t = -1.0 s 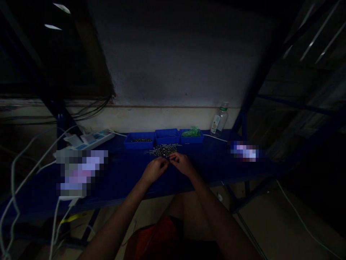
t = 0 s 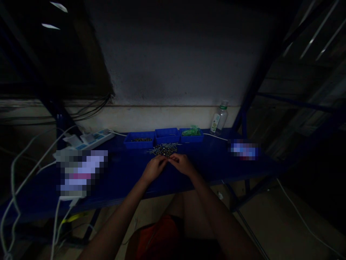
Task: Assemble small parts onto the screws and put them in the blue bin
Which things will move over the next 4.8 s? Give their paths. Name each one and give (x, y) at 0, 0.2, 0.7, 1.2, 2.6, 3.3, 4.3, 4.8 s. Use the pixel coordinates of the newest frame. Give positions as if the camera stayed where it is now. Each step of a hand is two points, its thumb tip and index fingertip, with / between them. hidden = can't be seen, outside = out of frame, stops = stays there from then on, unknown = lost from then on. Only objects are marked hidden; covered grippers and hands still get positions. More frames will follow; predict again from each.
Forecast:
left hand: (167, 161)/(169, 163) (168, 161)/(169, 163) (168, 162)/(168, 163) (168, 161)/(171, 162) (168, 160)/(169, 161) (145, 138)/(141, 137) (167, 161)/(169, 161) (167, 160)/(169, 161)
right hand: (169, 160)/(168, 160) (169, 160)/(169, 161) (169, 160)/(168, 161) (170, 160)/(169, 159) (169, 160)/(168, 156) (171, 157)/(171, 153) (171, 159)/(168, 157) (170, 161)/(168, 159)

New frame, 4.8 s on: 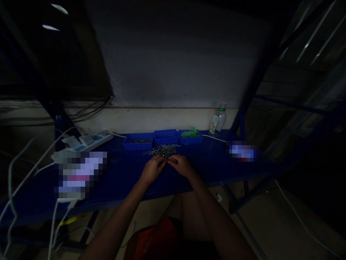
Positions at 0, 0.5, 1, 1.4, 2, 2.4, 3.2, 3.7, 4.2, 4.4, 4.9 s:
small metal screw: (167, 160) (166, 161) (167, 162) (166, 160) (168, 160) (167, 160) (167, 161) (167, 161) (167, 158) (158, 151) hidden
left hand: (166, 162)/(168, 162) (167, 163)/(168, 164) (168, 162)/(168, 164) (166, 161)/(167, 162) (168, 162)/(169, 163) (166, 161)/(167, 163) (168, 163)/(169, 164) (167, 162)/(167, 163) (167, 161)/(168, 162) (159, 151)/(160, 153) (146, 138)/(146, 137)
right hand: (169, 162)/(167, 161) (168, 163)/(167, 160) (168, 165)/(168, 165) (168, 163)/(166, 162) (169, 161)/(167, 160) (169, 161)/(168, 162) (168, 162)/(168, 162) (169, 164)/(168, 162) (171, 158)/(169, 158) (172, 156)/(171, 155) (169, 160)/(168, 158)

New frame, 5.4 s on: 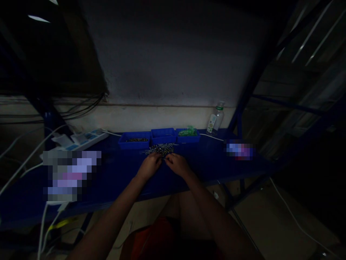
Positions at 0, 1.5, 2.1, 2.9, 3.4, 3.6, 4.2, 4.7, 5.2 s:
small metal screw: hidden hidden hidden hidden hidden hidden hidden (172, 153) (165, 160)
left hand: (161, 160)/(163, 160) (165, 162)/(167, 162) (166, 162)/(166, 164) (164, 160)/(166, 161) (163, 162)/(164, 162) (163, 162)/(164, 164) (145, 142)/(142, 142) (162, 156)/(163, 156) (165, 161)/(165, 160)
right hand: (166, 161)/(166, 160) (167, 163)/(166, 163) (167, 159)/(167, 159) (168, 161)/(167, 161) (167, 161)/(166, 160) (167, 160)/(166, 157) (173, 155)/(172, 152) (173, 156)/(172, 153) (166, 161)/(166, 162)

